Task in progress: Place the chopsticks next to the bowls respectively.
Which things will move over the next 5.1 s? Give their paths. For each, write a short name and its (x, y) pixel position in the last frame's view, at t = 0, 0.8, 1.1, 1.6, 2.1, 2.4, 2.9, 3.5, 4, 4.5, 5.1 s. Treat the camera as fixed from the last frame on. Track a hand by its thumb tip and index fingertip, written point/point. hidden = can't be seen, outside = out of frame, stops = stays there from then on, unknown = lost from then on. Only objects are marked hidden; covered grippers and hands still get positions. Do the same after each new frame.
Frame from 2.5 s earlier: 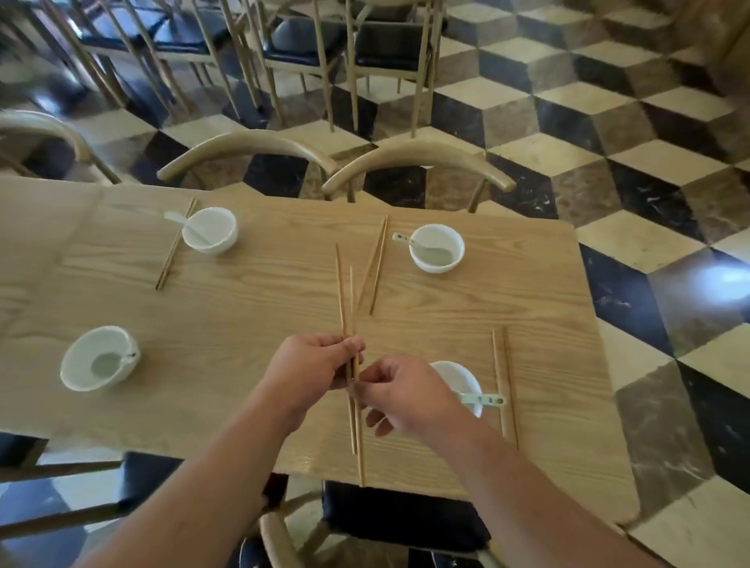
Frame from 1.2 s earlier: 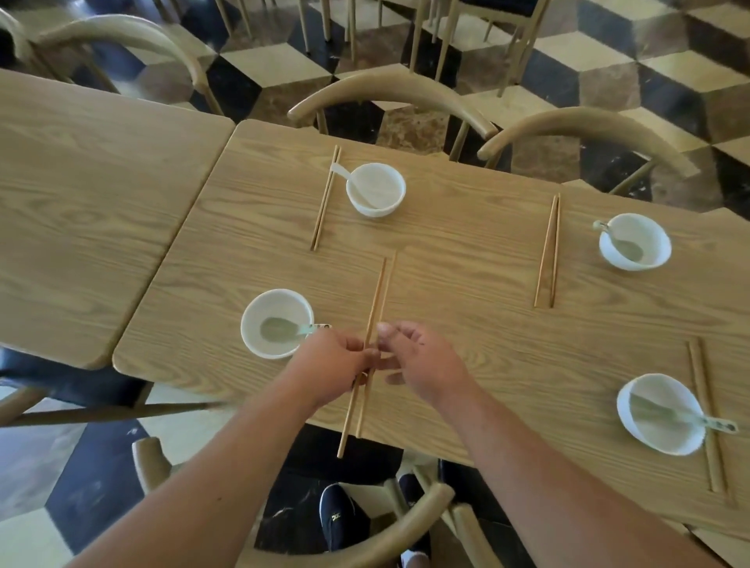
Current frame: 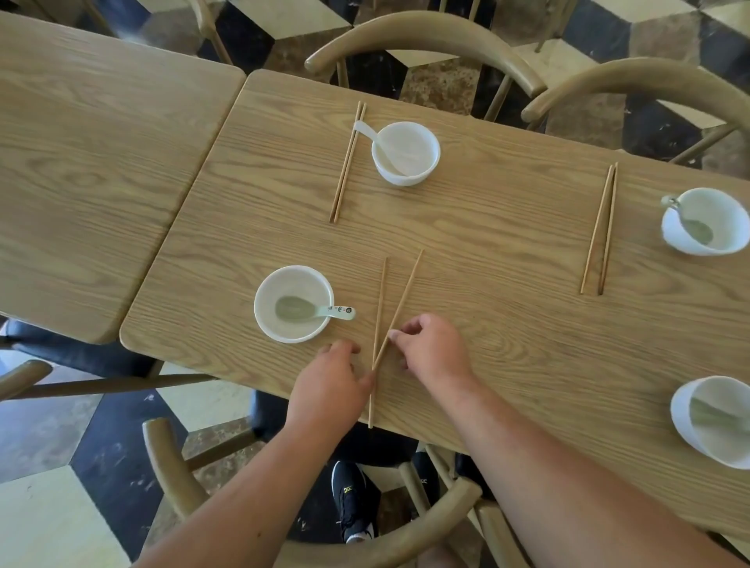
pair of wooden chopsticks: (386, 334) (402, 332) (393, 335) (390, 333) (389, 332) (388, 332) (387, 332) (369, 327) (357, 322) stops
left hand: (372, 366)/(355, 344) (359, 390)/(357, 376) (365, 370)/(362, 363) (370, 375)/(370, 369) (370, 377)/(370, 374) (369, 377)/(371, 374) (377, 376)/(372, 378) (354, 371)/(351, 370) (337, 370)/(336, 367) (262, 318)/(247, 311) (277, 332)/(268, 304)
right hand: (390, 327)/(400, 335) (410, 330)/(417, 335) (390, 335)/(397, 341) (386, 333)/(391, 338) (390, 327)/(393, 334) (391, 329)/(392, 337) (391, 329)/(392, 338) (364, 328)/(372, 332) (351, 324)/(361, 331) (348, 294)/(355, 315) (337, 318)/(334, 317)

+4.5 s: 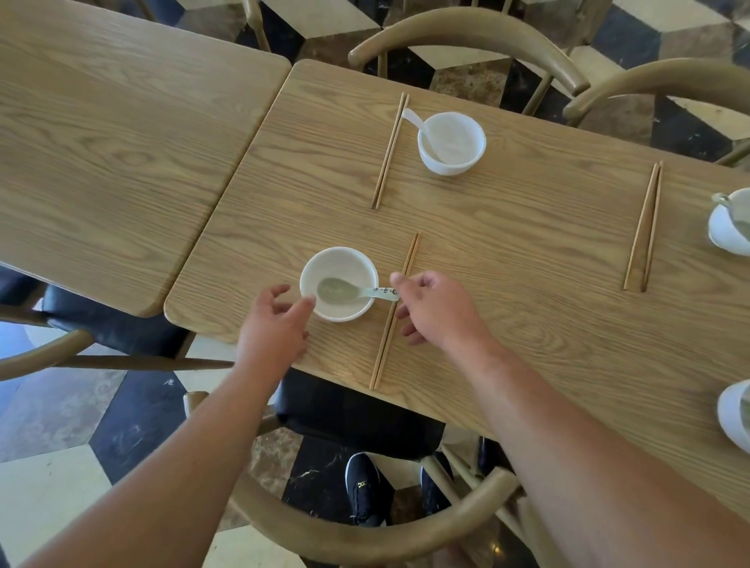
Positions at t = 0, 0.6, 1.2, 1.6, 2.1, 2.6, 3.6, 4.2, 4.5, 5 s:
small white bowl: (737, 416) (737, 416) (737, 416) (737, 416) (737, 416) (744, 413) (723, 407) (720, 407) stops
left hand: (308, 294)/(291, 288) (320, 310)/(311, 283) (547, 352)/(537, 353) (736, 456)/(715, 433) outside/(740, 438) outside/(743, 403) outside/(718, 396) outside/(717, 398) (744, 422)/(719, 402) (740, 422)/(707, 399)
right hand: (396, 274)/(400, 296) (381, 298)/(377, 298) (569, 346)/(572, 362) outside outside outside outside outside outside outside

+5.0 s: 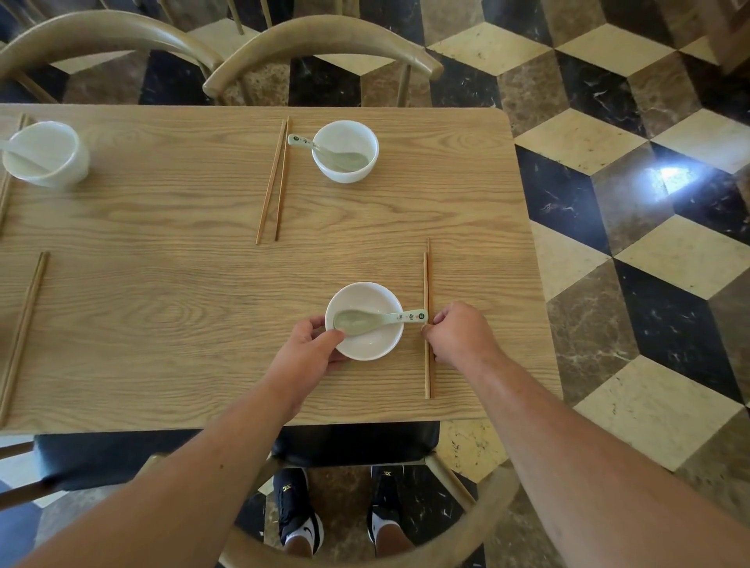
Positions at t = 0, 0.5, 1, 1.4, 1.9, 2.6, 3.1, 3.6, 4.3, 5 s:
pair of wooden chopsticks: (428, 319) (426, 322) (444, 319) (456, 303) (449, 327) (459, 297) (452, 324) (440, 325) (433, 326) (413, 326)
right hand: (429, 329)/(435, 332) (420, 323)/(432, 327) (448, 308)/(451, 316) (497, 272)/(480, 255) (459, 303)/(459, 305) (484, 260)/(478, 263) (463, 309)/(465, 298) (443, 322)/(451, 332) (429, 322)/(442, 323) (418, 323)/(423, 321)

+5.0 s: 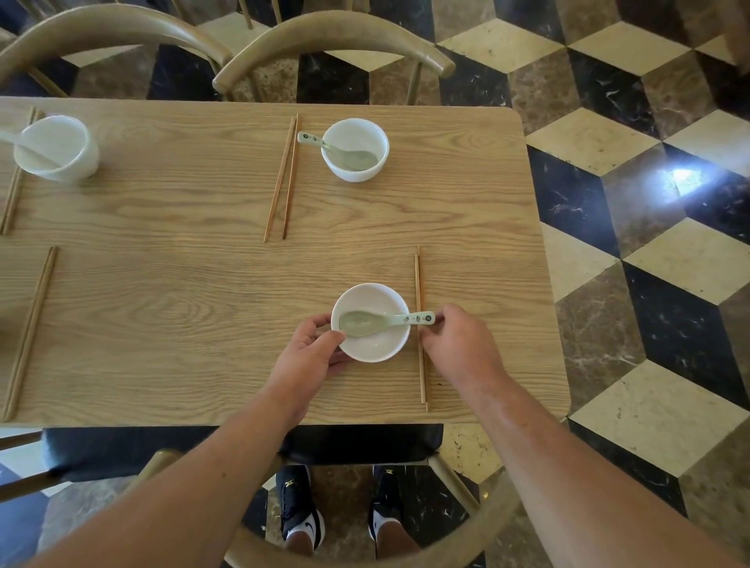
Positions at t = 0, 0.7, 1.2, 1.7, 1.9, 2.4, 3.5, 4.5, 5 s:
left hand: (341, 334)/(341, 318) (339, 337)/(341, 317) (309, 333)/(288, 293) (666, 400)/(557, 239) outside unknown
right hand: (426, 325)/(431, 323) (412, 315)/(410, 313) (456, 330)/(477, 301) outside outside unknown

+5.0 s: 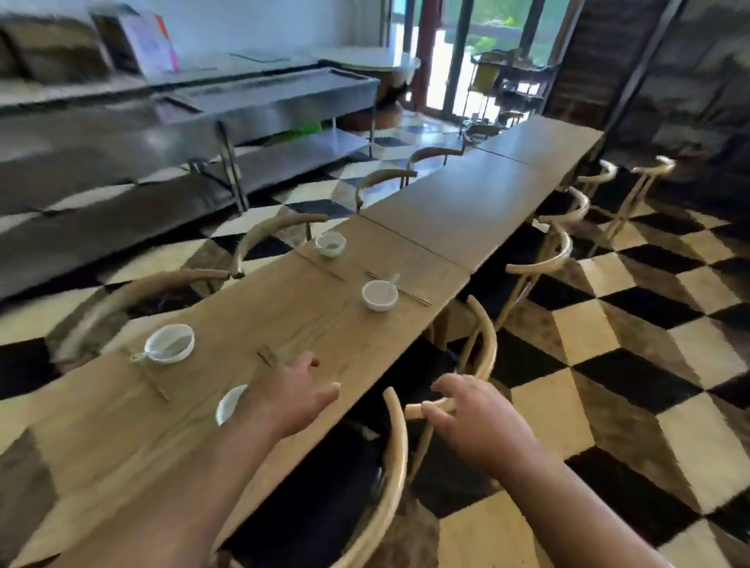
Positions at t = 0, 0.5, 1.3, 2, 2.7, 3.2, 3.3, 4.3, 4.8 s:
pair of wooden chopsticks: (268, 357) (268, 357) (268, 357) (292, 376) (288, 381) (282, 390) stops
small white bowl: (232, 405) (232, 405) (232, 405) (244, 408) (244, 408) (246, 414) (246, 414) (247, 412) (241, 417)
left hand: (345, 383)/(316, 365) (230, 430)/(194, 427) (228, 424)/(215, 422) (215, 417)/(221, 422) (214, 415)/(221, 420) (226, 424)/(221, 421) (227, 426)/(223, 420) (222, 424)/(213, 422) (324, 342)/(319, 342)
right hand: (423, 399)/(430, 378) (318, 392)/(316, 380) (298, 376)/(296, 373) (291, 367)/(298, 366) (281, 376)/(288, 372) (280, 386)/(281, 383) (278, 387)/(280, 384) (259, 384)/(264, 385) (358, 326)/(361, 326)

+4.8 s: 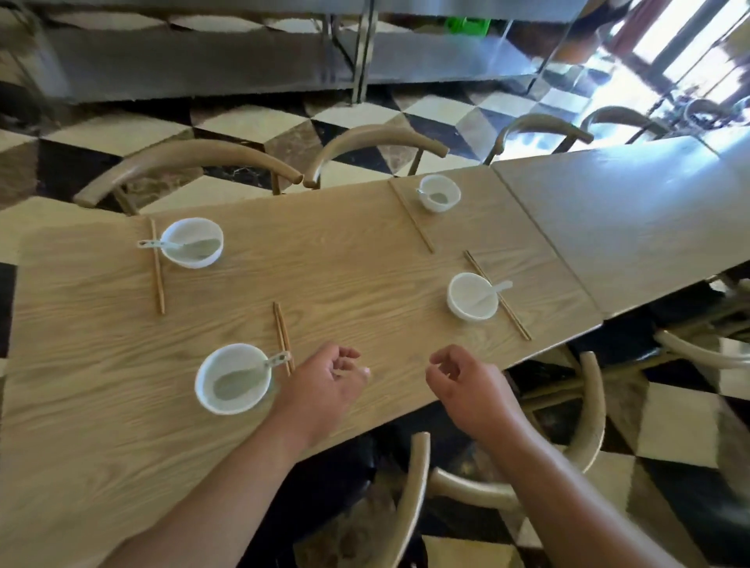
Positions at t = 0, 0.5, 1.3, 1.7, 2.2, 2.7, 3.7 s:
left hand: (365, 366)/(359, 359) (496, 353)/(465, 336) (478, 320)/(457, 313) (466, 307)/(444, 297) (456, 306)/(445, 295) (446, 302)/(442, 299) (449, 305)/(447, 305)
right hand: (427, 362)/(430, 359) (581, 360)/(578, 329) (555, 318)/(550, 305) (516, 292)/(516, 285) (491, 286)/(485, 283) (510, 293)/(510, 291) (496, 300)/(501, 299)

